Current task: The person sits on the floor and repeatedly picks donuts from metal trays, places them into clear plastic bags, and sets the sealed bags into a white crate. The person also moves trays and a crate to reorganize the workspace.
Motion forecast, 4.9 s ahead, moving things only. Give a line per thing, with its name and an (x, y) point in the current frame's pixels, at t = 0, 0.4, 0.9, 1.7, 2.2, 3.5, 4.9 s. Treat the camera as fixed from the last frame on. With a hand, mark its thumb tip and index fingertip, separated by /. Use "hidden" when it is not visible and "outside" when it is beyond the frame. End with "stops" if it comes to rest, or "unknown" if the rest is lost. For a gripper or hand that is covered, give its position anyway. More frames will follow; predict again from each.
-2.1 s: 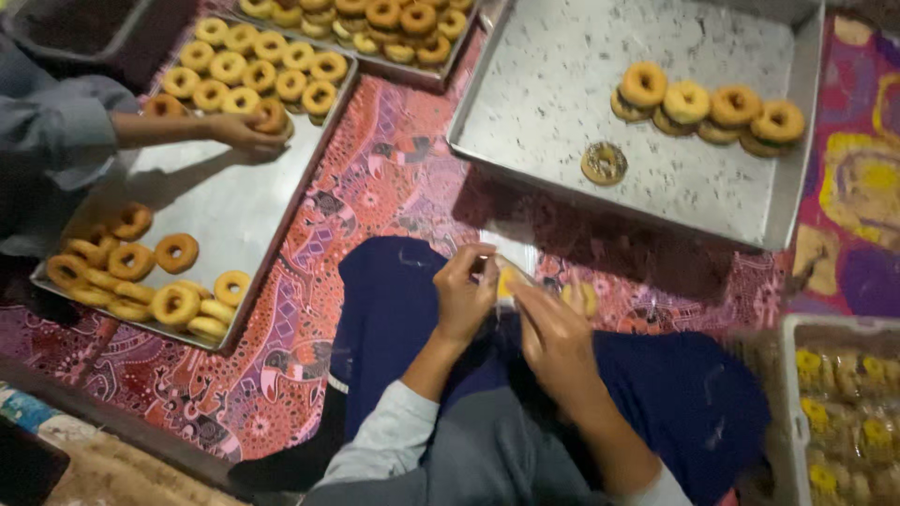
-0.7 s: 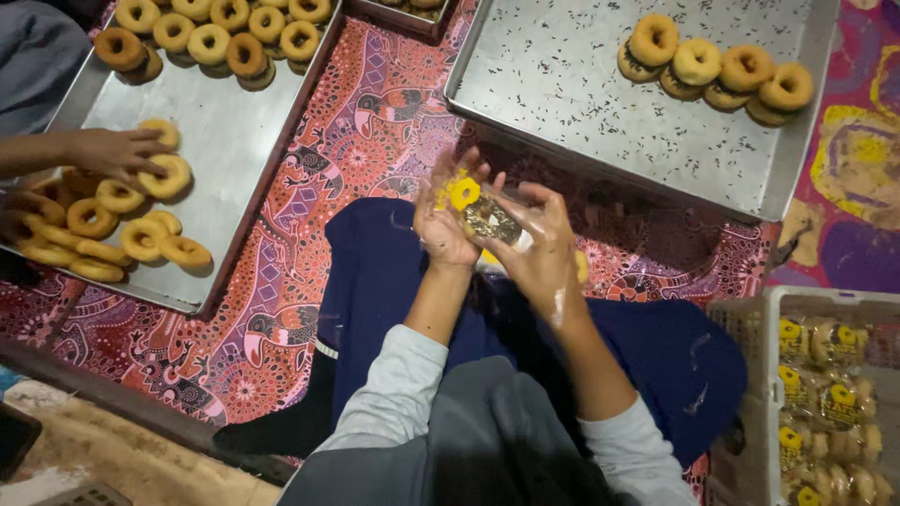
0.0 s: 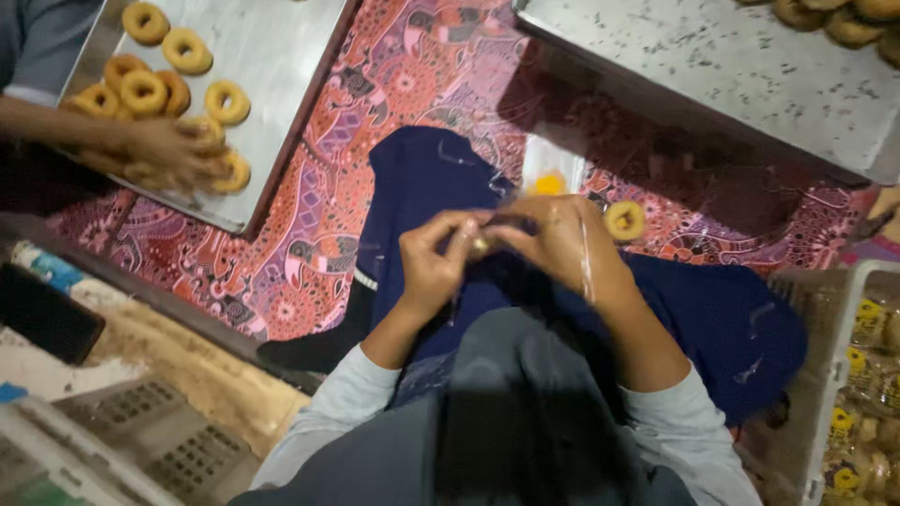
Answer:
bagged donut: (624, 221) (624, 221) (624, 221) (624, 221) hidden outside hidden
chocolate sprinkle donut: (481, 245) (474, 232) (482, 222) (477, 212) (634, 204) outside hidden
clear plastic bag with yellow logo: (480, 239) (473, 224) (483, 214) (472, 214) (632, 205) outside hidden
clear plastic bag with yellow logo: hidden hidden hidden hidden hidden (572, 175) (598, 139)
left hand: (475, 218)/(481, 212) (461, 205)/(468, 195) (459, 206)/(458, 185) (446, 206)/(443, 217) (601, 193)/(588, 192) (562, 151)/(560, 144) (584, 123)/(575, 103)
right hand: (505, 229)/(505, 213) (479, 218)/(474, 199) (494, 252)/(493, 212) (502, 216)/(505, 222) (650, 190)/(660, 183) outside (607, 179)/(602, 160)

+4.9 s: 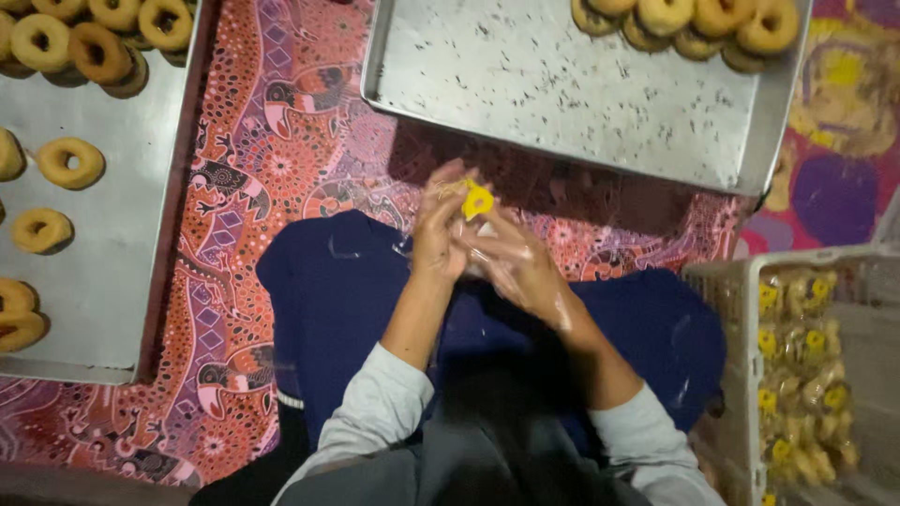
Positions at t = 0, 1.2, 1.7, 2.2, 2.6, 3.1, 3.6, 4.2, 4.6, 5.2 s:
chocolate sprinkle donut: (612, 4) (438, 232) (434, 321) (361, 372) (383, 354) (338, 335) (388, 364) (391, 360) (357, 343) (375, 342)
clear plastic bag with yellow logo: (475, 211) (434, 210) (418, 286) (374, 336) (398, 325) (354, 310) (398, 346) (392, 338) (361, 325) (379, 333)
left hand: (458, 196)/(444, 177) (386, 193)/(425, 161) (429, 321)/(427, 305) (362, 313)/(364, 304) (368, 329)/(375, 318) (329, 319)/(304, 299) (365, 331)/(364, 328) (361, 339)/(366, 336) (328, 352)/(334, 353) (359, 355)/(356, 366)
right hand: (494, 252)/(485, 232) (446, 252)/(464, 195) (448, 303)/(440, 265) (386, 331)/(377, 321) (412, 285)/(399, 268) (385, 320)/(373, 295) (439, 276)/(401, 274) (429, 302)/(421, 309) (399, 322)/(403, 326) (410, 314)/(409, 304)

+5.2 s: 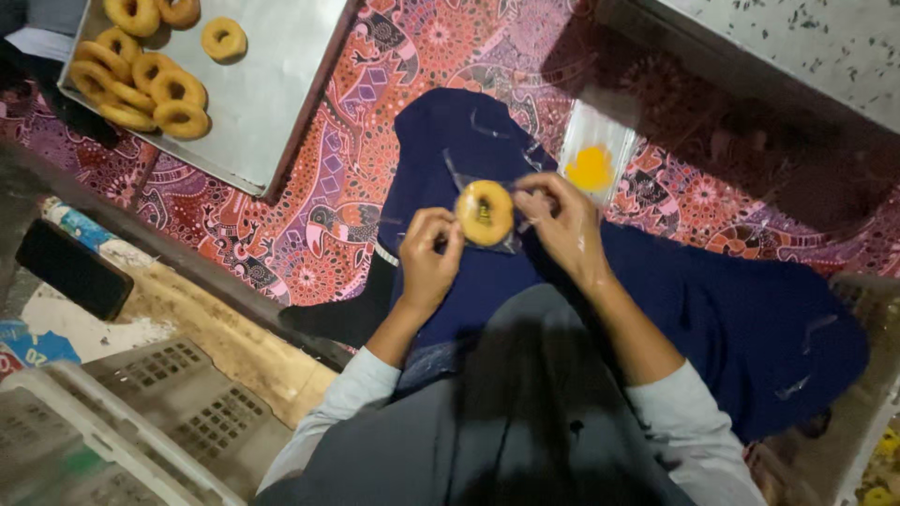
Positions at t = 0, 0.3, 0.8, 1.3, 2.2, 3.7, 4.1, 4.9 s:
chocolate sprinkle donut: (484, 212) (517, 222) (661, 177) hidden hidden (656, 201) stops
clear plastic bag with yellow logo: (484, 212) (517, 222) (661, 177) hidden hidden (656, 201) stops
chocolate sprinkle donut: outside outside outside outside outside outside outside (597, 76)
clear plastic bag with yellow logo: hidden hidden (593, 145) (592, 145) (619, 155) (566, 74) (530, 48) (581, 57)
left hand: (459, 226)/(453, 236) (492, 228)/(481, 235) (596, 134)/(604, 108) (585, 139)/(592, 131) (611, 131)/(615, 99) (574, 54)/(568, 42) (496, 27)/(526, 22) (591, 97)/(598, 74)
right hand: (523, 201)/(523, 192) (562, 162)/(563, 155) (704, 159)/(696, 153) (670, 125)/(673, 126) (643, 148)/(642, 138) (678, 97)/(669, 101) outside (580, 94)/(617, 38)

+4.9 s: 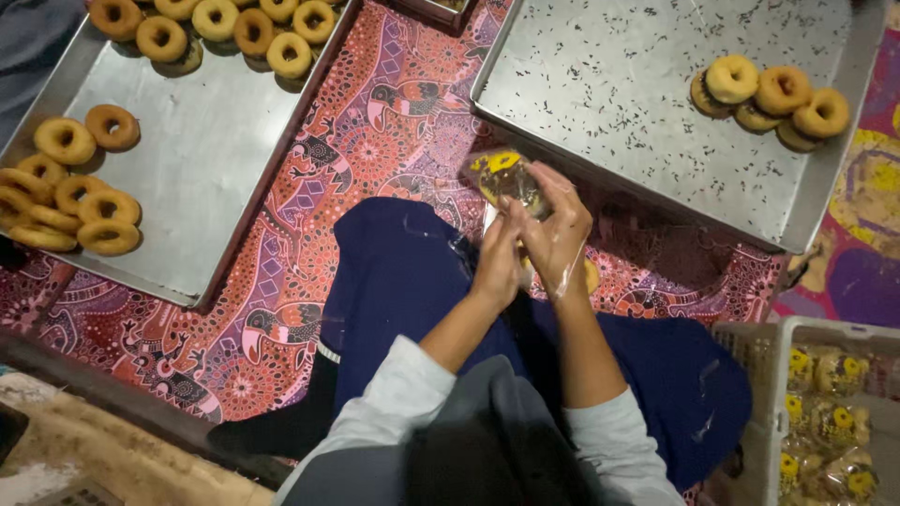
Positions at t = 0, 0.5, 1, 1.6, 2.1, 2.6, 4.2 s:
chocolate sprinkle donut: (588, 277) (588, 277) (588, 277) (588, 277) (588, 277) (588, 277) (801, 422)
clear plastic bag with yellow logo: (588, 277) (588, 277) (588, 277) (588, 277) (588, 277) (588, 277) (801, 422)
chocolate sprinkle donut: (517, 194) (447, 297) (426, 323) (438, 293) (451, 290) (448, 272) (853, 430)
clear plastic bag with yellow logo: (505, 179) (450, 291) (429, 314) (441, 283) (449, 277) (444, 263) (808, 419)
left hand: (516, 206)/(519, 188) (440, 276)/(446, 265) (420, 269)/(424, 262) (423, 276)/(429, 263) (425, 274)/(422, 253) (418, 273)/(421, 271) (593, 252)/(589, 219)
right hand: (507, 205)/(528, 167) (464, 279)/(460, 265) (434, 284)/(425, 263) (474, 280)/(475, 261) (464, 301)/(463, 262) (473, 262)/(472, 266) (837, 438)/(831, 406)

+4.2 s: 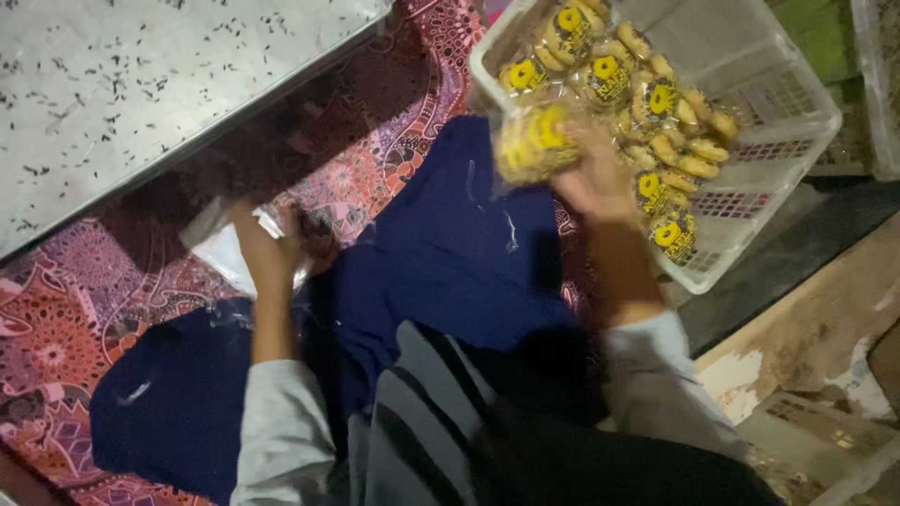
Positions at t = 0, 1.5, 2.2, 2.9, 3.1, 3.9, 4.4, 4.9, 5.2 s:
chocolate sprinkle donut: hidden hidden hidden outside outside (132, 392) (163, 490) (124, 494) (211, 458)
clear plastic bag with yellow logo: (232, 242) (194, 265) (184, 184) (37, 197) (32, 196) (79, 393) (156, 487) (109, 484) (199, 452)
left hand: (293, 202)/(246, 189) (217, 243)/(154, 223) (252, 209)/(228, 194) (12, 205)/(33, 187) (24, 216)/(28, 191) (185, 380)/(139, 366) (161, 453)/(156, 440) (115, 490)/(100, 473) (134, 473)/(143, 445)
right hand: (565, 129)/(545, 103) (258, 240)/(242, 234) (276, 214)/(232, 195) outside (128, 6)/outside (150, 366)/(120, 334) (152, 471)/(136, 468) (223, 413)/(183, 387) (206, 406)/(199, 405)

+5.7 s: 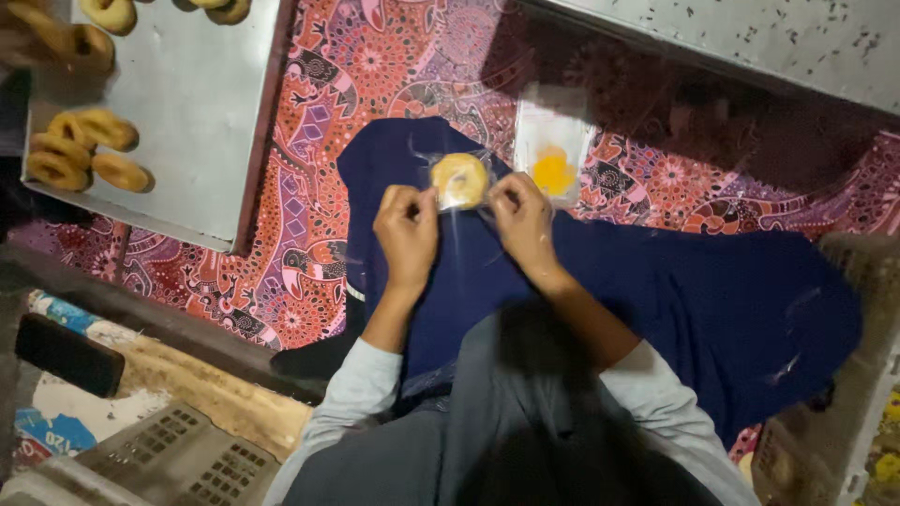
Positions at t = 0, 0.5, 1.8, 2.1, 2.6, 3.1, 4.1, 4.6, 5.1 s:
chocolate sprinkle donut: (458, 180) (625, 178) (633, 188) stops
clear plastic bag with yellow logo: (458, 180) (624, 178) (633, 188) stops
chocolate sprinkle donut: hidden hidden outside (611, 58) (495, 76) (444, 225) (455, 206) (468, 185) (526, 196)
clear plastic bag with yellow logo: hidden (559, 149) outside outside (525, 59) (452, 219) (466, 197) (472, 181) (531, 196)
left hand: (434, 186)/(430, 200) (549, 142)/(557, 130) outside outside (542, 171)/(514, 89) (416, 191)/(428, 186) (404, 182)/(429, 170) (439, 174)/(443, 174) (506, 208)/(503, 204)
right hand: (497, 184)/(499, 186) (640, 139)/(654, 133) outside (625, 77)/(659, 6) (530, 127)/(571, 40) (454, 230)/(456, 225) (489, 202)/(475, 178) (502, 164)/(479, 161) (552, 191)/(557, 177)

